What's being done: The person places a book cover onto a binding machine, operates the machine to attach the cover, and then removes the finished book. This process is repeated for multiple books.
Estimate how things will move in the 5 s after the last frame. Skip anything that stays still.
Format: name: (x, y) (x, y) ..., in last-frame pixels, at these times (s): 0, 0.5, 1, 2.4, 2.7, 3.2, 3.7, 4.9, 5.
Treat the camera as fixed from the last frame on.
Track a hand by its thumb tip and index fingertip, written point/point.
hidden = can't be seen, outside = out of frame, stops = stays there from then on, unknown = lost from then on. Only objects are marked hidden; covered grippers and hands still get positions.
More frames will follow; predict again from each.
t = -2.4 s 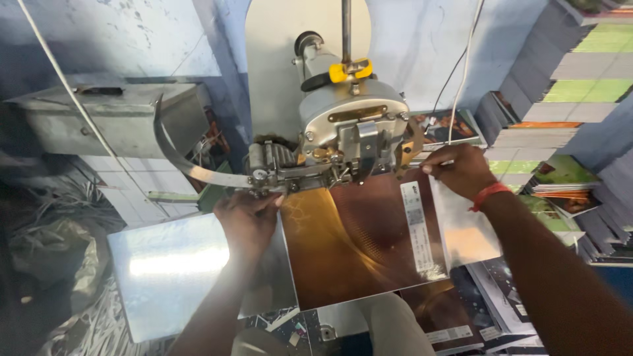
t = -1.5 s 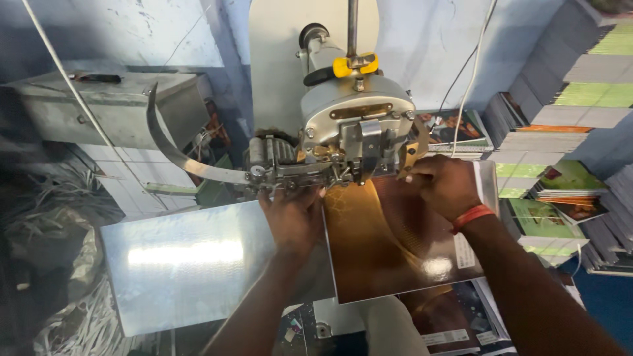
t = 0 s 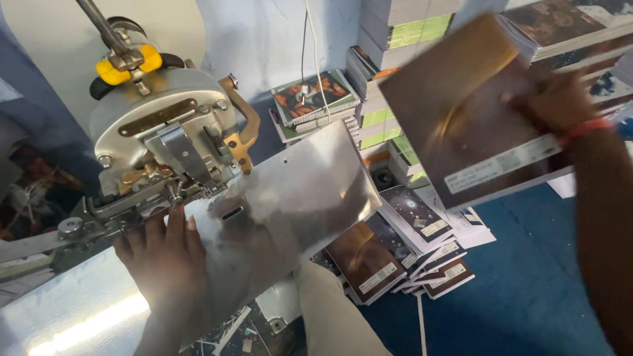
left hand: (189, 224)/(176, 205) (188, 232)/(172, 210) (191, 235)/(173, 207) outside outside outside outside outside outside
right hand: (499, 104)/(515, 95) (361, 143)/(362, 131) (237, 178)/(238, 168) outside outside outside outside outside outside

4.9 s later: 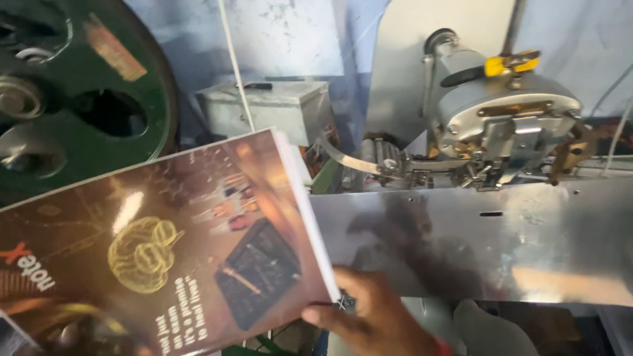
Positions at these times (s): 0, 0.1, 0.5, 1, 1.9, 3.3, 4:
brown glossy notebook: (168, 252) (176, 249) (292, 238) (334, 249) (331, 247) (429, 248) (438, 248)
left hand: (146, 292)/(148, 293) (147, 285)/(150, 287) (216, 218)/(216, 219) (264, 195)/(258, 190) (263, 199)/(255, 192) (352, 206)/(340, 188) (346, 192)/(347, 187)
right hand: (307, 310)/(306, 273) (304, 291)/(306, 273) (349, 219)/(348, 222) (395, 205)/(397, 198) (356, 210)/(357, 184) (528, 203)/(534, 184) (526, 198)/(515, 184)

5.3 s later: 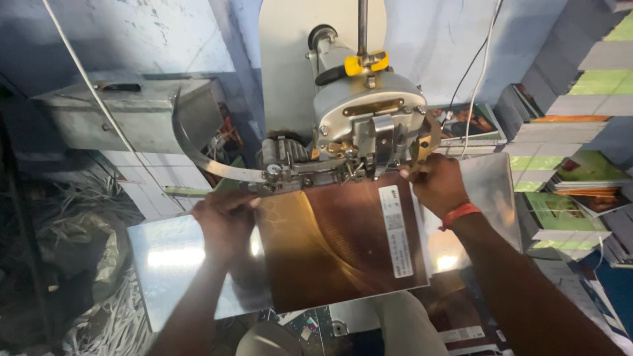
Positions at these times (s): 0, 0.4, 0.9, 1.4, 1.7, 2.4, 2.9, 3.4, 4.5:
brown glossy notebook: (341, 242) (378, 236) (401, 233) (423, 229) (417, 232) (616, 170) hidden hidden hidden
left hand: (247, 203)/(253, 193) (287, 197)/(293, 185) (312, 195)/(316, 187) (334, 192)/(335, 182) (331, 197)/(327, 183) (334, 216)/(322, 189) (334, 221)/(323, 193) (308, 257)/(306, 224) outside
right hand: (407, 171)/(406, 168) (445, 164)/(441, 159) (463, 160)/(461, 155) (485, 155)/(484, 151) (435, 186)/(429, 163) outside (488, 177)/(493, 163) (388, 180)/(388, 164) (196, 310)/(176, 280)

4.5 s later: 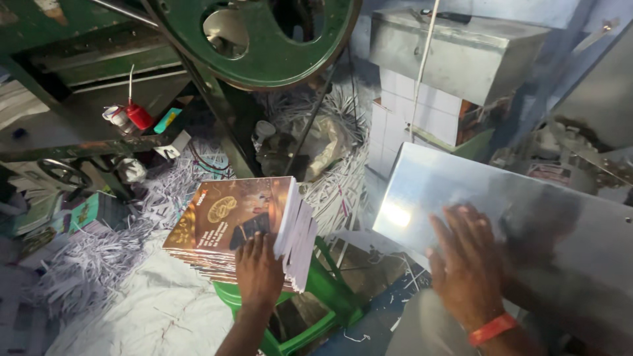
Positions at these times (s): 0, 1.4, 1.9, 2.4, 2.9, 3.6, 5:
brown glossy notebook: (232, 216) (403, 260) (423, 249) (357, 161) (400, 183) (464, 232) (473, 224)
left hand: (281, 255)/(267, 235) (375, 251)/(375, 221) (324, 247)/(325, 244) (321, 187)/(319, 186) (327, 159)/(325, 160) (394, 148)/(385, 148) (412, 159)/(399, 150)
right hand: (431, 251)/(435, 218) (471, 279)/(464, 259) (517, 286)/(507, 255) (466, 280)/(493, 224) (476, 211)/(465, 211) (556, 217)/(566, 213) (513, 213)/(535, 179)

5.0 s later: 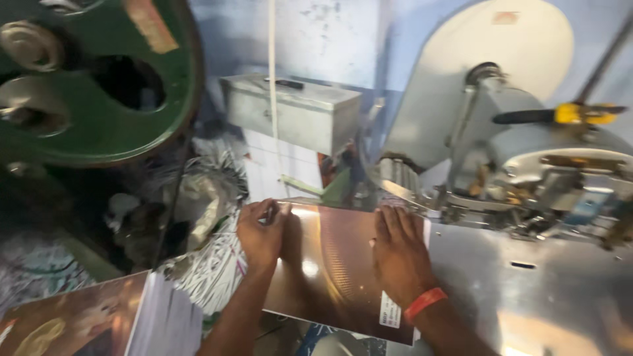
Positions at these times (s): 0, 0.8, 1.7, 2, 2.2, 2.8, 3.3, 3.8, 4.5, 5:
brown glossy notebook: (341, 269) (421, 279) (446, 289) (449, 290) (445, 293) (456, 290) (517, 310) (538, 313) (582, 325) (620, 336)
left hand: (286, 209)/(272, 202) (345, 220)/(337, 205) (357, 222)/(355, 211) (357, 221)/(361, 210) (359, 222)/(368, 209) (375, 215)/(382, 208) (425, 236)/(426, 222) (441, 237)/(441, 224) (490, 257)/(478, 233) (485, 270)/(474, 230)
right hand: (373, 242)/(380, 210) (546, 265)/(548, 245) (538, 246)/(536, 236) (541, 242)/(539, 235) (541, 245)/(540, 239) (556, 243)/(552, 234) (615, 257)/(613, 249) outside outside outside

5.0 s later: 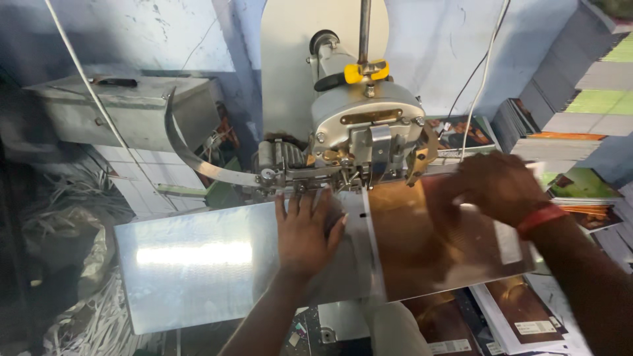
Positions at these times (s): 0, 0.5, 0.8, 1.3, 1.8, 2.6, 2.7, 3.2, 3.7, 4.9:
brown glossy notebook: (450, 235) (601, 174) (629, 239) hidden hidden hidden hidden hidden hidden hidden
left hand: (343, 220)/(326, 188) (356, 242)/(355, 213) (355, 245)/(353, 216) (352, 241)/(351, 213) (334, 244)/(338, 229) (249, 234)/(279, 226) (225, 234)/(253, 220) (168, 262)/(198, 291) (82, 303)/(115, 300) outside
right hand: (459, 194)/(452, 191) outside outside (425, 196)/(425, 181) (362, 236)/(366, 210) (286, 247)/(281, 242) (279, 249)/(266, 243) (231, 280)/(217, 278) (157, 323)/(140, 285) outside

